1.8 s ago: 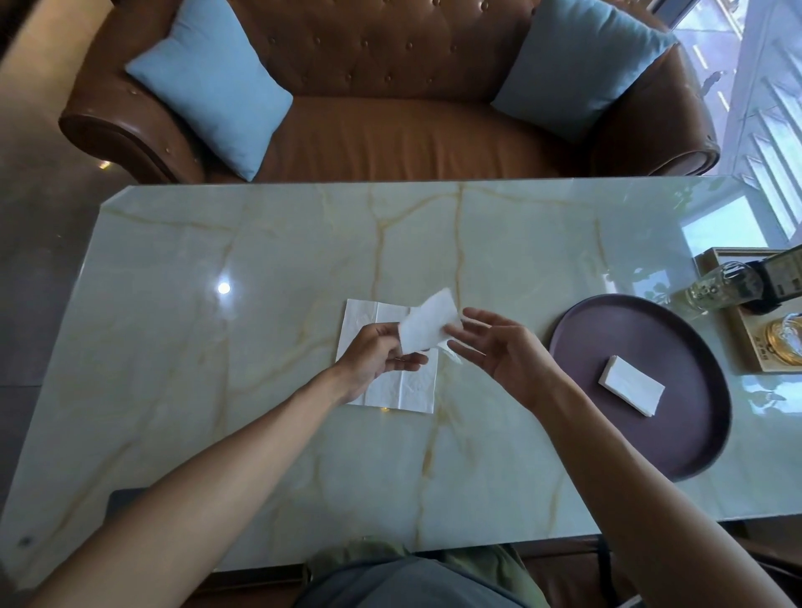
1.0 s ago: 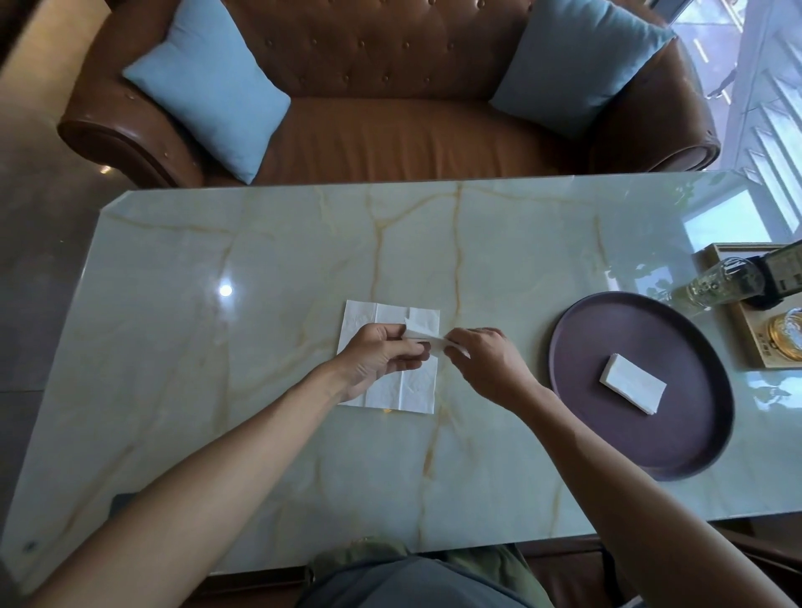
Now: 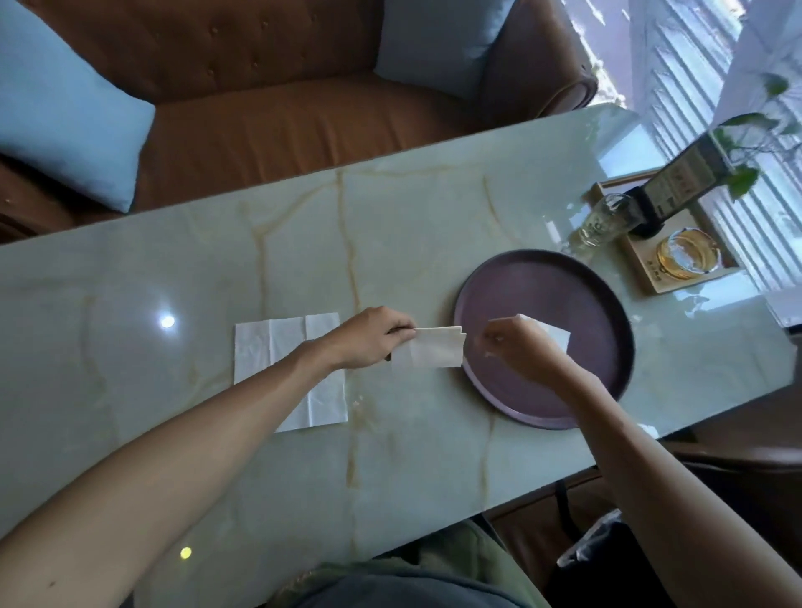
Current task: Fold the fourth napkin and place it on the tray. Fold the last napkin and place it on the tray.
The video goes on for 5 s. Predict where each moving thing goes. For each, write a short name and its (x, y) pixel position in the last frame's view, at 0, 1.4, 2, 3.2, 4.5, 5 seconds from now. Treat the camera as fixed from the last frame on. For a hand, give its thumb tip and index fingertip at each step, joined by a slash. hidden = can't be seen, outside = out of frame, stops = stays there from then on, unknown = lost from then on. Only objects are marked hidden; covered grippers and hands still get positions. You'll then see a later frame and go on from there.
white paper napkin: (427, 347) (546, 333) (533, 335) stops
white paper napkin: (288, 367) (288, 367) (288, 367) (282, 378) (299, 337) (302, 337)
left hand: (414, 330)/(411, 344) (520, 325)/(507, 327) (461, 314)/(452, 316) (250, 388)/(230, 387) (238, 346)/(248, 336) (226, 336)/(229, 310)
right hand: (482, 342)/(488, 353) (558, 339)/(566, 359) (522, 309)/(528, 317) (300, 368)/(313, 371) (354, 317)/(336, 311) (366, 314)/(343, 292)

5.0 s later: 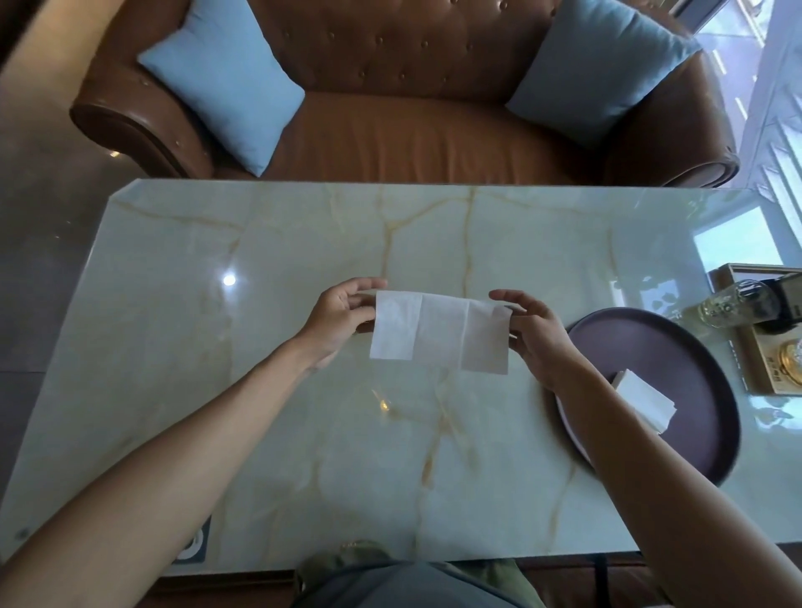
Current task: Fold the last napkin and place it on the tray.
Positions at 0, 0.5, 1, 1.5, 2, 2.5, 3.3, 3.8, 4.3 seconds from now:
white paper napkin: (440, 331) (433, 336) (428, 342) (425, 338) (418, 334) (439, 337) (451, 318) (459, 334) (486, 322)
left hand: (381, 310)/(386, 288) (407, 318)/(404, 318) (412, 333)/(411, 330) (406, 315)/(404, 326) (360, 340)/(364, 343) (430, 325)/(410, 339) (438, 315)/(437, 284) (430, 304)/(424, 317) (474, 334)/(474, 273)
right hand: (504, 328)/(489, 301) (479, 306)/(470, 306) (446, 329)/(446, 330) (438, 329)/(437, 334) (458, 317)/(457, 327) (462, 312)/(456, 307) (469, 314)/(466, 318) (492, 314)/(491, 323) (510, 313)/(511, 321)

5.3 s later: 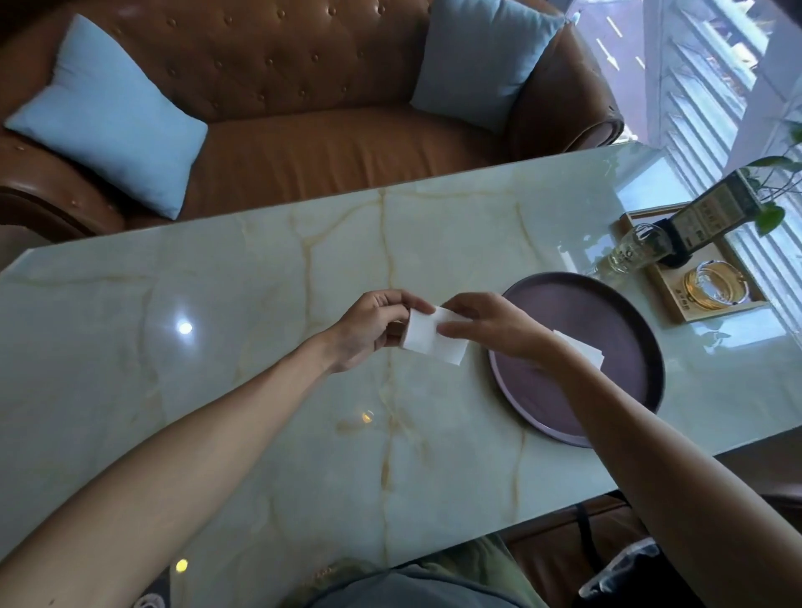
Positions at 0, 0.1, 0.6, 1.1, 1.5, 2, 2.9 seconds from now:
white paper napkin: (435, 335) (447, 334) (518, 328) (580, 330) (582, 355) (576, 356) (575, 357)
left hand: (410, 316)/(431, 313) (424, 307)/(442, 300) (502, 304)/(497, 306) (570, 310)/(567, 311) (561, 346)/(565, 336) (554, 344)/(553, 329) (556, 375)/(562, 322)
right hand: (441, 329)/(443, 321) (455, 325)/(462, 332) (545, 323)/(545, 334) (596, 339)/(589, 342) (601, 361)/(603, 371) (596, 363)/(603, 374) (578, 380)/(600, 342)

